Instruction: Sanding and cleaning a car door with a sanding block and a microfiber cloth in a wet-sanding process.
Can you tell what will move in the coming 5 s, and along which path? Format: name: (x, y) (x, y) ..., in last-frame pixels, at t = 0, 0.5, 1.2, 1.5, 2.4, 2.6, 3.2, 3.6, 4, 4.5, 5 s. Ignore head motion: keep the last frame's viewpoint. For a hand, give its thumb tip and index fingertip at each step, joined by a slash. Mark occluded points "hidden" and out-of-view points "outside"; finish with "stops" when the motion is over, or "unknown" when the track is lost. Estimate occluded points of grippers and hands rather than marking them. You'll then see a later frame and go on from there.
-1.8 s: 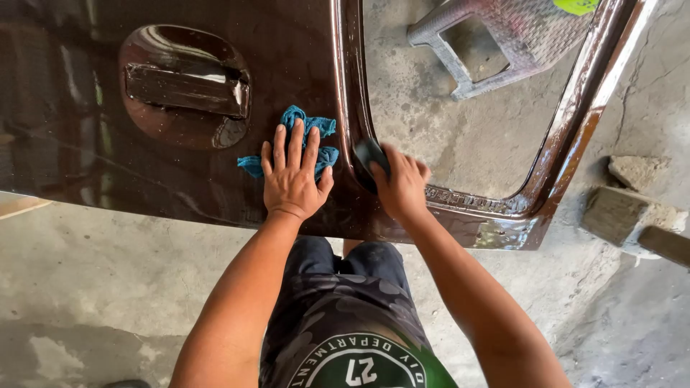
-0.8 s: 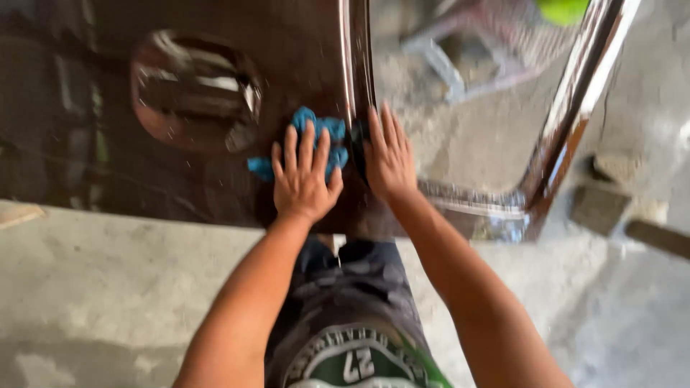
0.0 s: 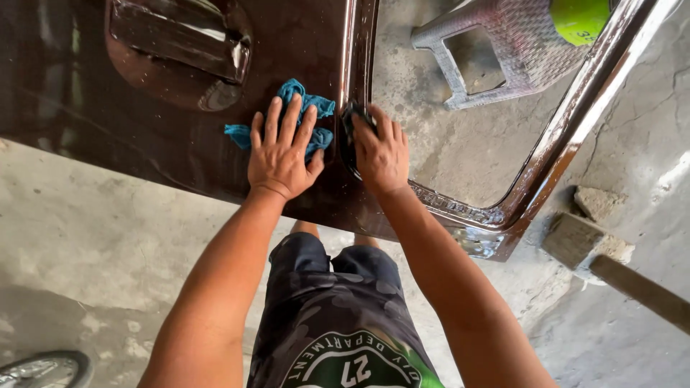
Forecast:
dark sandpaper-wrapped sanding block: (358, 125) (350, 123) (364, 130) (373, 135) (383, 149) (380, 159) (370, 163) (365, 155) (376, 166) (371, 166) (378, 169)
right hand: (358, 136)/(355, 115) (350, 139)/(351, 111) (358, 144)/(384, 112) (366, 143)/(384, 131) (381, 153)/(400, 134) (382, 165)/(403, 150) (374, 171)/(374, 163) (365, 171)/(364, 151) (375, 181)/(372, 157) (377, 183)/(365, 159) (383, 186)/(372, 162)

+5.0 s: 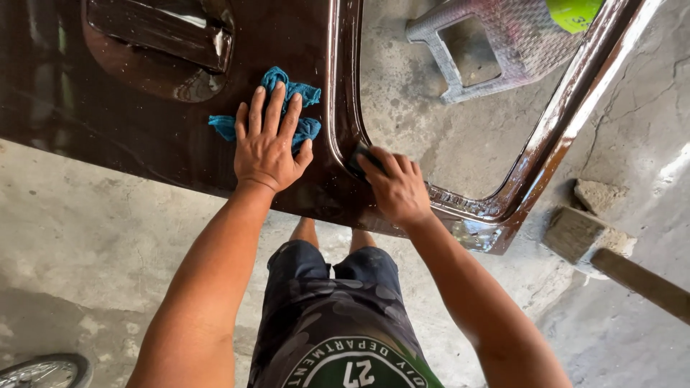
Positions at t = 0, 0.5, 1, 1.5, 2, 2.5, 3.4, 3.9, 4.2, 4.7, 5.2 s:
blue microfiber cloth: (275, 109) (274, 110) (275, 112) (278, 112) (277, 106) (307, 11) (297, 12) (292, 44) (304, 13) (266, 143) (285, 172)
dark sandpaper-wrapped sanding block: (367, 162) (348, 86) (344, 59) (346, 41) (344, 96) (344, 108) (348, 124) (348, 41) (348, 148) (342, 131) (370, 175)
left hand: (308, 140)/(298, 95) (307, 144)/(297, 95) (307, 144)/(297, 96) (308, 145)/(298, 97) (310, 142)/(300, 90) (336, 48)/outside (320, 50)/outside (312, 80)/(312, 25) (323, 57)/(329, 4) (277, 178)/(285, 138) (312, 194)/(297, 159)
right hand: (372, 179)/(360, 155) (344, 102)/(350, 73) (339, 73)/(346, 39) (342, 53)/(349, 20) (338, 109)/(344, 79) (341, 121)/(345, 92) (343, 138)/(347, 109) (343, 59)/(348, 22) (346, 162)/(349, 133) (343, 148)/(341, 115) (377, 215)/(360, 166)

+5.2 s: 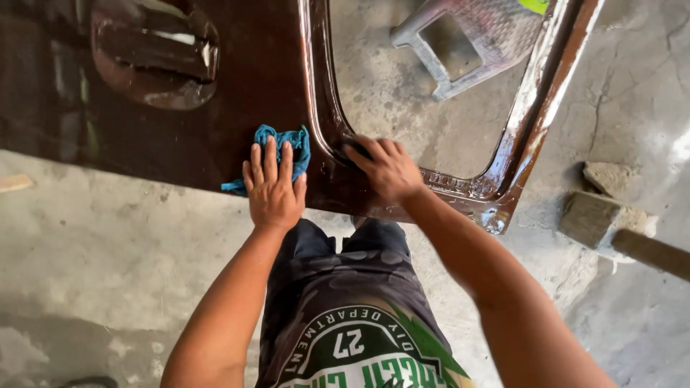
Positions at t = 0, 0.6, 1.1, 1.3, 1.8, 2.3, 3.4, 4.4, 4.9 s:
blue microfiber cloth: (276, 156) (306, 116) (370, 177) (266, 141) (257, 137) (400, 177) (159, 120) outside outside
dark sandpaper-wrapped sanding block: (357, 153) (442, 181) (437, 182) (413, 173) (384, 161) (435, 174) (376, 151) outside outside
left hand: (304, 175)/(287, 143) (340, 135)/(324, 101) (380, 199)/(386, 165) (296, 165)/(282, 130) (285, 153)/(263, 123) (406, 206)/(413, 175) (164, 143)/(152, 100) outside outside
right hand: (368, 192)/(346, 145) (442, 196)/(434, 176) (442, 194)/(438, 173) (418, 187)/(411, 165) (401, 180)/(374, 156) (434, 187)/(427, 169) (366, 159)/(381, 140) outside outside

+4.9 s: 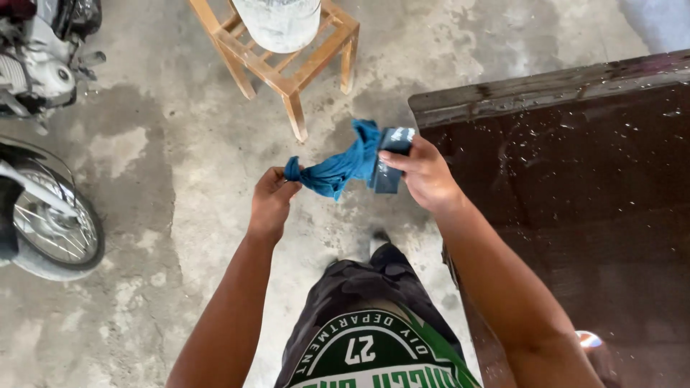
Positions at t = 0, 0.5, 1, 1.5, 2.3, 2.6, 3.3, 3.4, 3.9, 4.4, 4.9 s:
blue microfiber cloth: (337, 168) (324, 22) outside outside hidden hidden outside outside outside outside outside
dark sandpaper-wrapped sanding block: (392, 158) outside outside outside outside outside outside outside outside outside outside
left hand: (299, 183)/(300, 173) (321, 24)/(316, 22) outside outside outside (284, 6)/(284, 16) outside outside outside outside outside
right hand: (387, 153)/(386, 139) outside outside outside outside outside outside outside outside outside outside

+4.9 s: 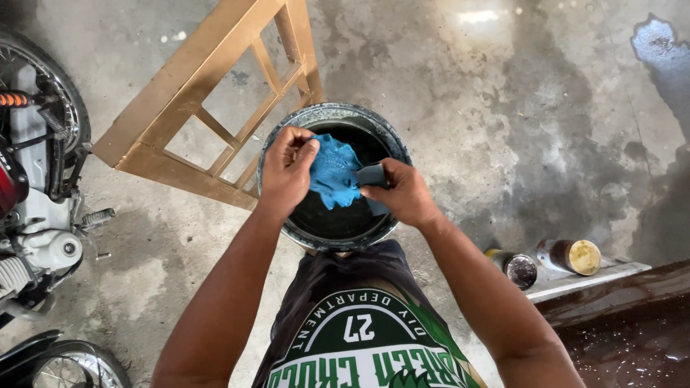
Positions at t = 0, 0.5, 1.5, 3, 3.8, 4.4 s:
blue microfiber cloth: (334, 170) (339, 180) (329, 145) (329, 137) (338, 192) (336, 161)
dark sandpaper-wrapped sanding block: (373, 184) (382, 178) (377, 180) (364, 141) (338, 192) (362, 172)
left hand: (316, 144)/(313, 142) (341, 169)/(346, 146) (318, 121)/(313, 102) (312, 160)/(313, 155) (330, 202)/(326, 207) (344, 151)/(346, 152)
right hand: (363, 193)/(367, 181) (371, 185)/(371, 170) (365, 182)/(364, 167) (363, 150)/(370, 142) (340, 201)/(339, 194) (352, 168)/(354, 159)

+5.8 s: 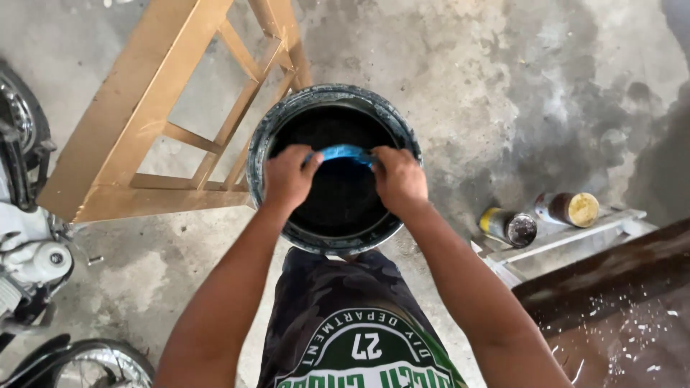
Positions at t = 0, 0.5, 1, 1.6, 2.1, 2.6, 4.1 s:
blue microfiber cloth: (344, 154) (331, 190) (349, 174) (348, 167) (340, 177) (326, 166) (330, 166)
dark sandpaper-wrapped sanding block: (376, 164) (359, 190) (408, 134) (392, 180) (390, 186) (410, 189) (410, 184)
left hand: (324, 155)/(311, 152) (321, 195)/(314, 201) (345, 174)/(348, 164) (337, 154)/(355, 148) (332, 162)/(349, 167) (297, 149)/(298, 161) (297, 147)/(305, 150)
right hand: (374, 164)/(373, 149) (365, 201)/(361, 191) (395, 139)/(391, 124) (390, 178)/(376, 163) (386, 182)/(373, 162) (403, 186)/(393, 170) (408, 181)/(391, 156)

